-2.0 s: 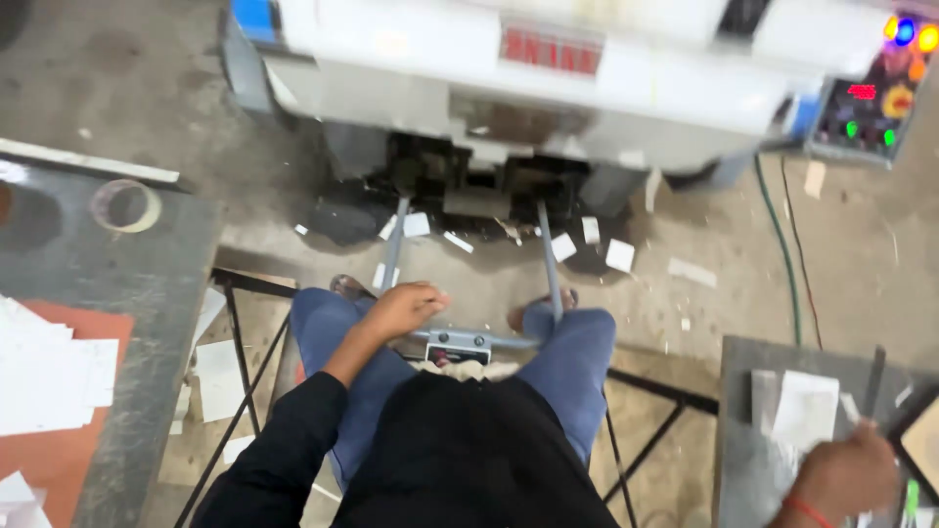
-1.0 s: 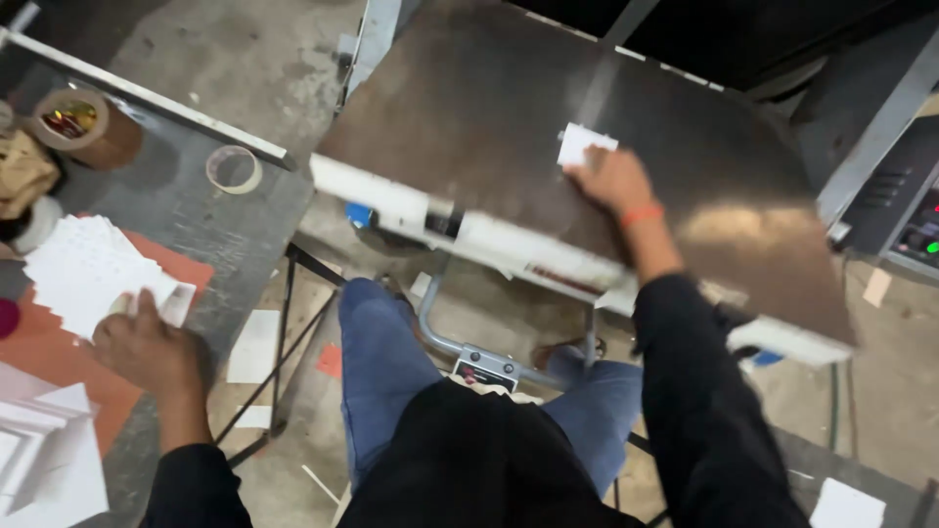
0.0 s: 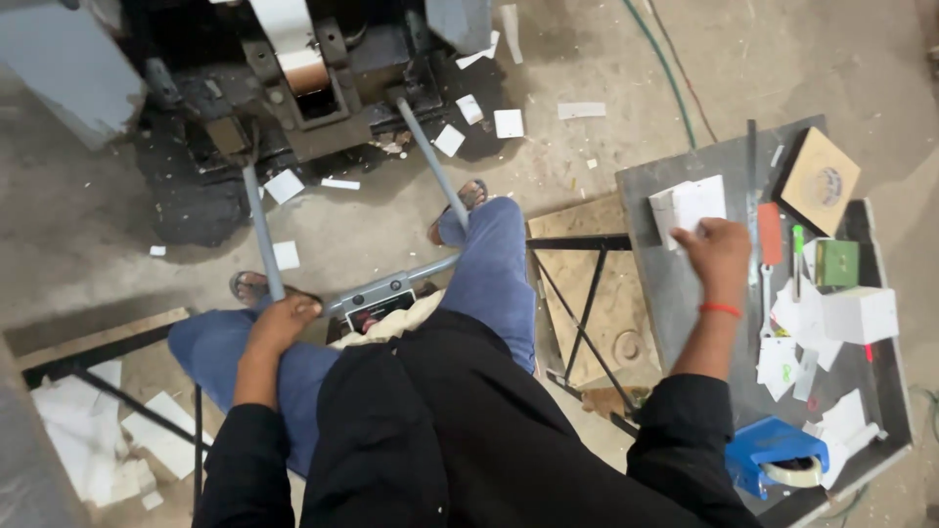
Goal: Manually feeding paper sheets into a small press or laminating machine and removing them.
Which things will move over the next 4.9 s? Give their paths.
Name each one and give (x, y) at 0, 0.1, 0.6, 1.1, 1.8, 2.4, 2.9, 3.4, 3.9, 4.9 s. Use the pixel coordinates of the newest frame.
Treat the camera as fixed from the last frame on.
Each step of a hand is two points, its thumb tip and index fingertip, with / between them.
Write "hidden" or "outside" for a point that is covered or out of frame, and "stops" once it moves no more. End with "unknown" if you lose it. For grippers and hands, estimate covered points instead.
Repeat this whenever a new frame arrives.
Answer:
white paper card: hidden hidden hidden (265, 189) outside hidden hidden outside outside hidden
white paper card: (698, 205) (702, 203) (741, 197) (331, 127) hidden hidden hidden (262, 56) (104, 359) hidden
white paper card: hidden hidden (673, 252) (673, 252) (673, 252) (717, 189) (708, 196) (452, 99) (261, 98) hidden
white paper card: hidden hidden hidden hidden hidden hidden hidden (704, 231) (704, 231) (734, 200)
left hand: (317, 304)/(310, 294) (316, 301)/(308, 292) (330, 289)/(325, 287) (360, 232)/(326, 176) outside (333, 298)/(326, 278) (312, 290)/(310, 281) (360, 155)/(366, 138) (156, 377)/(142, 359) (348, 298)/(339, 271)
right hand: (679, 230)/(711, 243) (687, 229)/(712, 241) (728, 236)/(728, 222) (355, 160)/(329, 137) outside (688, 201)/(717, 198) (703, 221)/(708, 227) (511, 134)/(490, 96) (322, 113)/(292, 95) (702, 216)/(739, 213)

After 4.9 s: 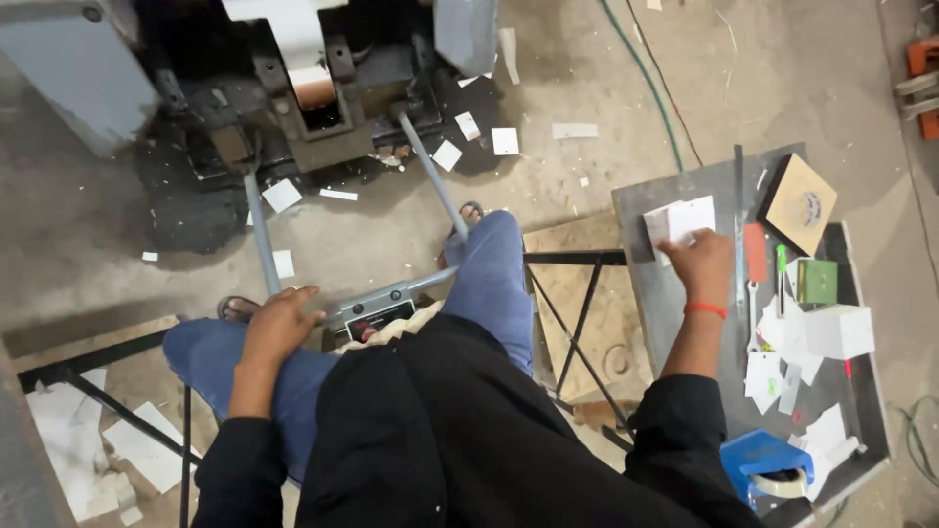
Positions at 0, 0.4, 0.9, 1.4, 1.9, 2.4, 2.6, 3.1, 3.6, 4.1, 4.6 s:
white paper card: hidden hidden outside (265, 284) outside hidden hidden hidden outside outside hidden
white paper card: (691, 221) (687, 222) (642, 124) (288, 134) outside hidden hidden hidden (283, 85) (122, 376) outside
white paper card: hidden hidden (683, 249) (683, 249) (683, 249) (683, 249) (715, 227) (706, 224) (475, 132) (248, 126) hidden
left hand: (321, 313)/(313, 286) (291, 312)/(309, 304) (338, 241)/(339, 241) (299, 315)/(287, 277) outside (324, 340)/(325, 326) (344, 322)/(337, 302) (322, 302)/(320, 292) (362, 174)/(356, 154) (155, 407)/(131, 385) outside
right hand: (664, 236)/(698, 234) (681, 243)/(687, 251) (656, 164)/(649, 146) (319, 164)/(287, 145) outside (602, 202)/(597, 195) (689, 229)/(715, 230) (687, 245)/(697, 255) (519, 152)/(510, 127) (323, 136)/(292, 116) (163, 2)/outside

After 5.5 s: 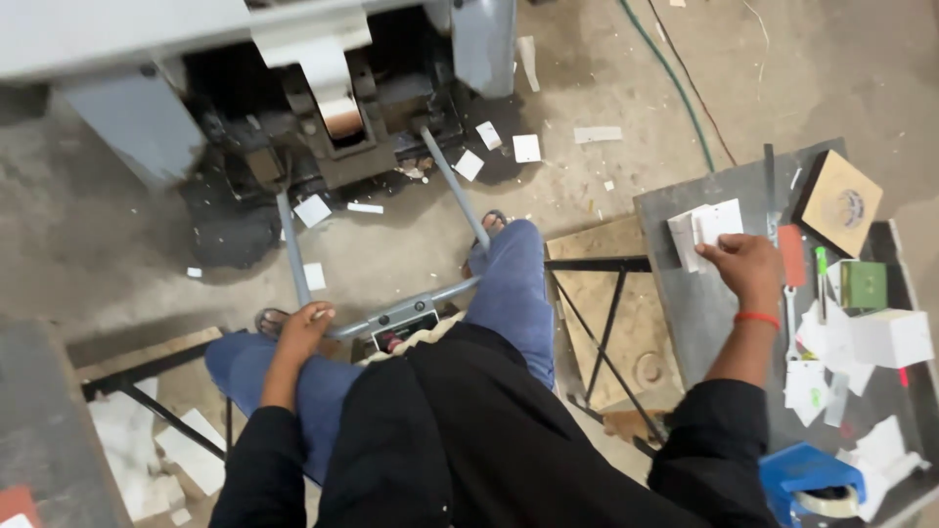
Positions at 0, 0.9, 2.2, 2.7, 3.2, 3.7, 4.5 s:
white paper card: (717, 226) (321, 186) hidden hidden (297, 113) (182, 357) hidden
white paper card: hidden (693, 254) (692, 233) (696, 236) (449, 149) (282, 144) hidden
left hand: (334, 314)/(332, 306) (381, 275)/(347, 219) (343, 331)/(339, 318) (325, 315)/(325, 307) (368, 180)/(364, 171) (200, 389)/(192, 363) (248, 350)/(239, 338)
right hand: (698, 250)/(724, 264) (371, 196)/(341, 177) (664, 244)/(703, 253) (704, 257)/(710, 262) (515, 169)/(500, 136) (343, 154)/(321, 136) (507, 245)/(503, 238)

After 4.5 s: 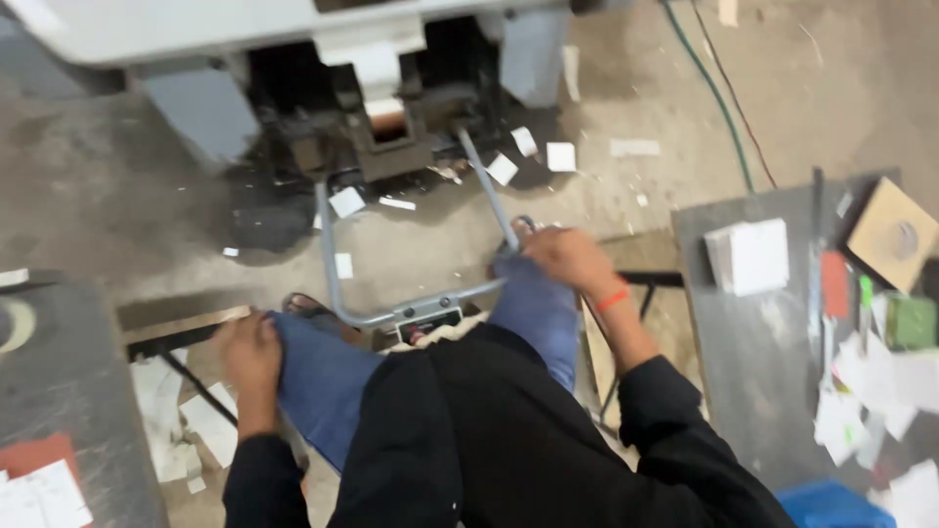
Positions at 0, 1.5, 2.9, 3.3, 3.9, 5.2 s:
white paper card: (757, 257) (375, 161) hidden hidden (379, 126) hidden
white paper card: hidden (739, 264) (772, 262) (751, 228) (527, 138) hidden
left hand: (272, 330)/(264, 318) (420, 300)/(403, 247) unknown
right hand: (534, 248)/(531, 241) (401, 189)/(377, 169) (746, 263)/(774, 268) (753, 247)/(760, 253) (554, 191)/(548, 147) (572, 247)/(566, 240)

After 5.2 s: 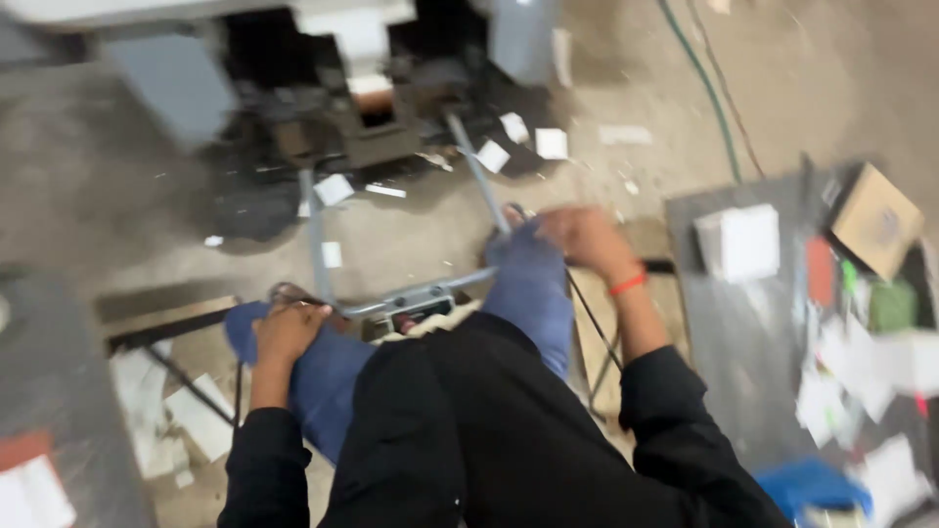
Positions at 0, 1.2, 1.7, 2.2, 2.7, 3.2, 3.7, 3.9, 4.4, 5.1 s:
white paper card: hidden (369, 95) (154, 344) outside outside outside outside outside hidden hidden
white paper card: (748, 242) (553, 118) (370, 103) hidden hidden hidden (382, 86) (387, 156) outside hidden
white paper card: hidden (740, 267) (740, 267) (740, 267) (785, 239) (780, 241) (606, 134) (420, 158) (364, 41) hidden
left hand: (323, 310)/(315, 312) (432, 165)/(429, 143) (190, 376)/(181, 350) (70, 482)/(36, 487) (395, 306)/(387, 287) (372, 286)/(371, 280) (456, 195)/(448, 188) (446, 222)/(418, 172) (71, 497)/(34, 488) (374, 313)/(365, 296)
right hand: (557, 235)/(550, 228) (586, 164)/(572, 134) (390, 129)/(373, 116) (338, 61)/(332, 49) (761, 230)/(779, 228) (766, 261)/(770, 271) (635, 170)/(630, 137) (459, 175)/(434, 147) (362, 72)/(371, 41) (701, 213)/(703, 208)

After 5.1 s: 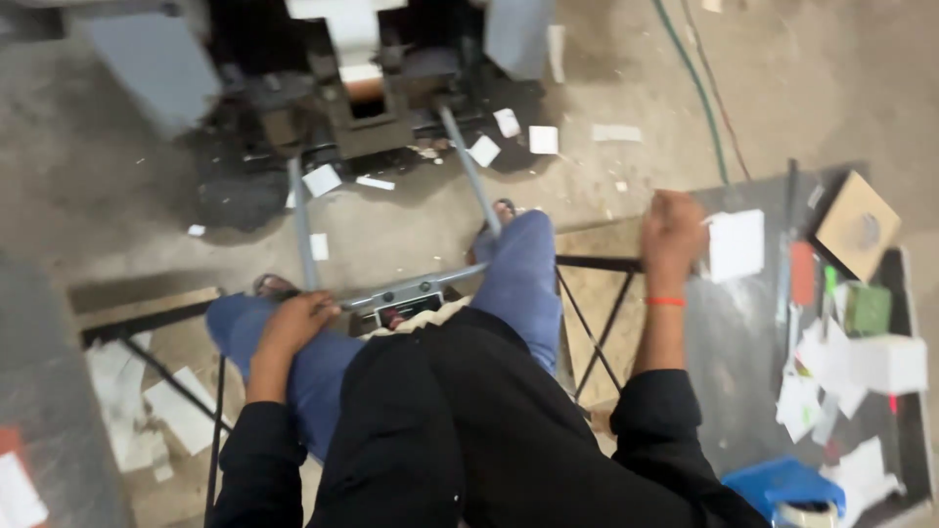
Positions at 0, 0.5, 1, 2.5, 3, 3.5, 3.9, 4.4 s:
white paper card: (735, 243) (727, 238) (722, 176) hidden hidden outside (342, 141) outside
white paper card: hidden hidden hidden (728, 252) (728, 248) (748, 166) (365, 127) (300, 23)
left hand: (333, 310)/(325, 293) (339, 291)/(338, 284) (404, 259)/(407, 248) (309, 328)/(284, 298) (347, 298)/(343, 287) (397, 239)/(391, 240) (413, 213)/(381, 167) outside
right hand: (651, 207)/(653, 203) (713, 253)/(726, 264) (724, 220)/(719, 196) (653, 212)/(661, 202) (713, 272)/(730, 266) (745, 208)/(743, 186) (404, 144)/(382, 120) (308, 59)/(323, 36)

